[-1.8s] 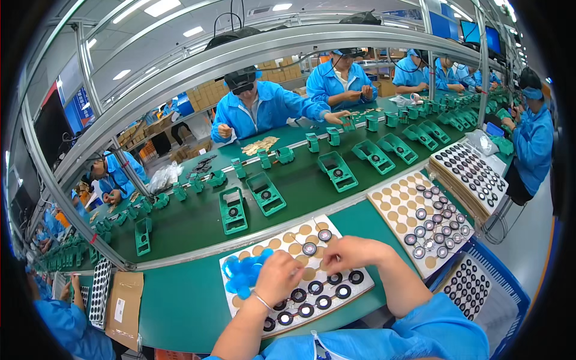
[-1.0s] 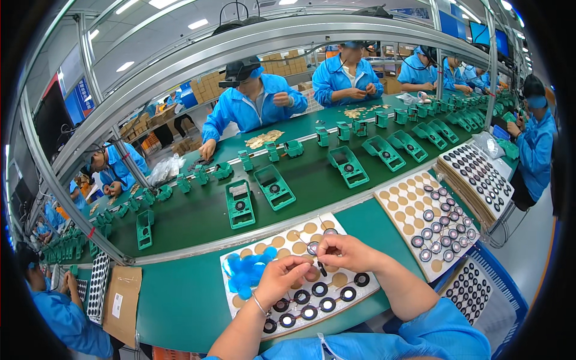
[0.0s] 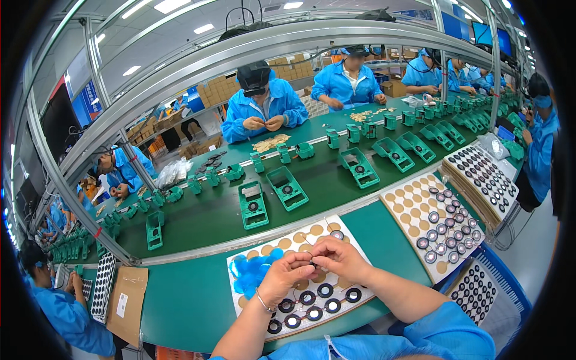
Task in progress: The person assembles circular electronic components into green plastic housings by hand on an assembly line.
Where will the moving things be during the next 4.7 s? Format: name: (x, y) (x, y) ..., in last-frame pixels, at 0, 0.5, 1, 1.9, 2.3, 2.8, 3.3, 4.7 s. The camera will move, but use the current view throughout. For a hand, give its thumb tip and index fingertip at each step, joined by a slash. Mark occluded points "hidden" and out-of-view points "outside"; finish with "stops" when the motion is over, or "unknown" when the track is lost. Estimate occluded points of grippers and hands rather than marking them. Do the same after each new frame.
round black speaker with wires: (314, 263) (312, 254) (313, 253) (314, 254) (307, 259) (304, 263) (297, 259) hidden
round blue protective film: hidden hidden (313, 253) (313, 254) (305, 258) (296, 263) (288, 267) (263, 273)
left hand: (312, 268)/(312, 258) (300, 256)/(305, 250) (300, 259)/(299, 254) (299, 262)/(297, 253) (295, 260)/(296, 253) (294, 261)/(299, 262) (281, 266)/(283, 268) (268, 288)/(269, 286)
right hand: (315, 263)/(311, 255) (315, 262)/(310, 245) (322, 251)/(306, 243) (327, 251)/(305, 244) (316, 266)/(304, 241) (315, 272)/(297, 256) (303, 269)/(292, 248) (301, 253)/(297, 250)

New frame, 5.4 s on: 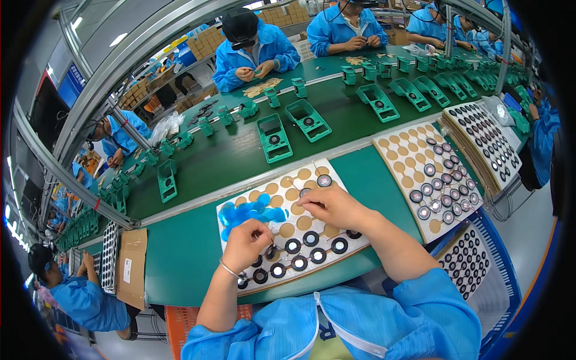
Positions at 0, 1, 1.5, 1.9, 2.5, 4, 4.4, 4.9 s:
round black speaker with wires: (271, 251) (293, 209) (294, 216) (293, 215) (300, 194) (397, 170) stops
round black speaker with wires: (292, 246) (292, 246) (292, 246) (292, 246) (292, 246) (292, 246) (283, 237) (275, 229)
left hand: (268, 238)/(266, 236) (279, 213)/(287, 213) (282, 220)/(288, 221) (283, 220)/(286, 220) (280, 221)/(282, 224) (274, 246)/(276, 242) (277, 237)/(276, 234) (266, 224)/(272, 224)
right hand: (306, 207)/(301, 204) (299, 216)/(288, 206) (299, 227)/(286, 210) (301, 227)/(285, 209) (311, 192)/(297, 185) (398, 162)/(396, 161) (386, 163)/(381, 159) (286, 228)/(287, 226)

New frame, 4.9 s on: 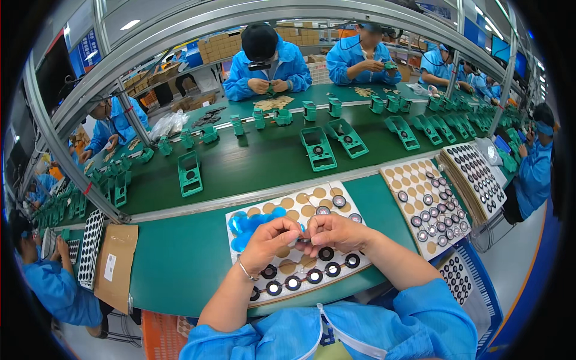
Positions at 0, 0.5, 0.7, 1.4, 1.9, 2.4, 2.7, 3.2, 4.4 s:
round black speaker with wires: (303, 239) (306, 226) (307, 228) (306, 229) (315, 216) (403, 166) (405, 180) stops
round black speaker with wires: (326, 254) (326, 254) (326, 254) (326, 254) (326, 254) (326, 254) (326, 254) (326, 254) (302, 237)
left hand: (294, 234)/(298, 234) (292, 227)/(295, 226) (294, 231)/(296, 230) (297, 233)/(298, 235) (289, 236)/(288, 235) (281, 236)/(278, 236) (278, 231)/(275, 230) (287, 232)/(286, 228) (292, 230)/(297, 227)
right hand: (313, 239)/(311, 237) (308, 239)/(302, 218) (308, 241)/(302, 220) (308, 243)/(301, 221) (320, 222)/(310, 209) (408, 162)/(403, 163) (406, 177)/(404, 175) (347, 231)/(344, 225) (306, 243)/(298, 229)

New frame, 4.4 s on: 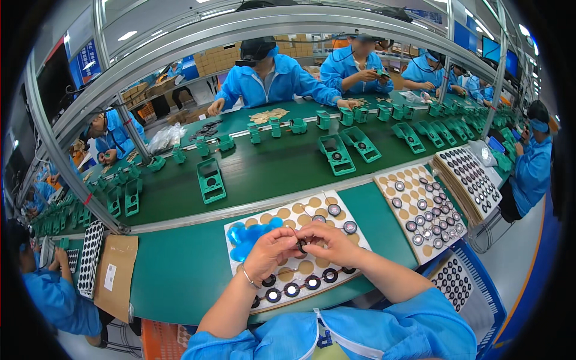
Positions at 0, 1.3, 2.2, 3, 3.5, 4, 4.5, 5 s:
round black speaker with wires: (301, 245) (307, 236) (295, 232) (241, 228) (230, 177) (235, 179) (239, 179) (241, 177)
round blue protective film: hidden (298, 243) (277, 257) stops
left hand: (291, 238)/(296, 235) (290, 244)/(291, 248) (282, 235)/(290, 232) (233, 229)/(250, 217) (227, 203)/(229, 196) (241, 211)/(236, 199) (246, 211)/(241, 199) (249, 212)/(243, 197)
right hand: (305, 250)/(297, 237) (313, 242)/(307, 222) (299, 239)/(294, 225) (249, 236)/(238, 219) (234, 186)/(232, 175) (242, 181)/(237, 175) (245, 181)/(240, 177) (247, 182)/(243, 177)

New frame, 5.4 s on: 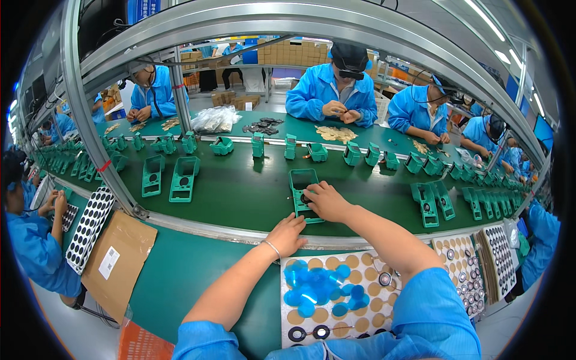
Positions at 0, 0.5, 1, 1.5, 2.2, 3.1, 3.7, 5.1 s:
round black speaker with wires: (306, 197) (321, 200) (340, 204) stops
round black speaker with wires: (321, 332) (321, 332) (321, 332) (327, 332) (337, 332) (360, 336) (385, 310) (300, 205)
round blue protective film: hidden hidden hidden hidden (335, 331) (339, 325) (342, 321) (339, 314)
left hand: (305, 241)/(303, 222) (305, 238)/(307, 221) (313, 253)/(314, 244) (329, 328)/(333, 325) (332, 315)/(332, 315) (344, 338)/(346, 333) (329, 322)/(330, 321) (263, 216)/(238, 197)
right hand: (312, 206)/(306, 192) (310, 207)/(306, 196) (408, 237)/(398, 227) (373, 334)/(373, 329) (370, 324)/(360, 319) (356, 345)/(365, 329) (382, 321)/(378, 302) (301, 213)/(301, 204)

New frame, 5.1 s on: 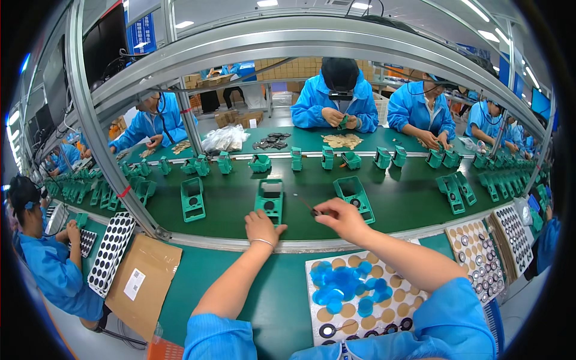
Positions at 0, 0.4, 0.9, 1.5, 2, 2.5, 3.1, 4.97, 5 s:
round black speaker with wires: (316, 212) (288, 212) (291, 211) (295, 212) (321, 213) stops
round black speaker with wires: (328, 330) (328, 330) (328, 330) (328, 330) (328, 330) (328, 330) (350, 331) (383, 291) (382, 291)
round blue protective film: hidden hidden hidden hidden hidden hidden (347, 330) (330, 294) (331, 293)
left hand: (281, 228)/(255, 213) (292, 241)/(280, 222) (295, 241)/(286, 223) (297, 240)/(289, 222) (304, 234)/(299, 220) (328, 301)/(329, 297) (345, 312)/(345, 311) (321, 297)/(321, 297) (319, 294)/(318, 294)
right hand: (318, 220)/(316, 212) (292, 215)/(289, 210) (295, 216)/(291, 213) (300, 217)/(294, 210) (373, 205)/(367, 197) (403, 299)/(399, 293) (388, 315)/(376, 313) (386, 297)/(379, 278) (386, 296)/(378, 278)

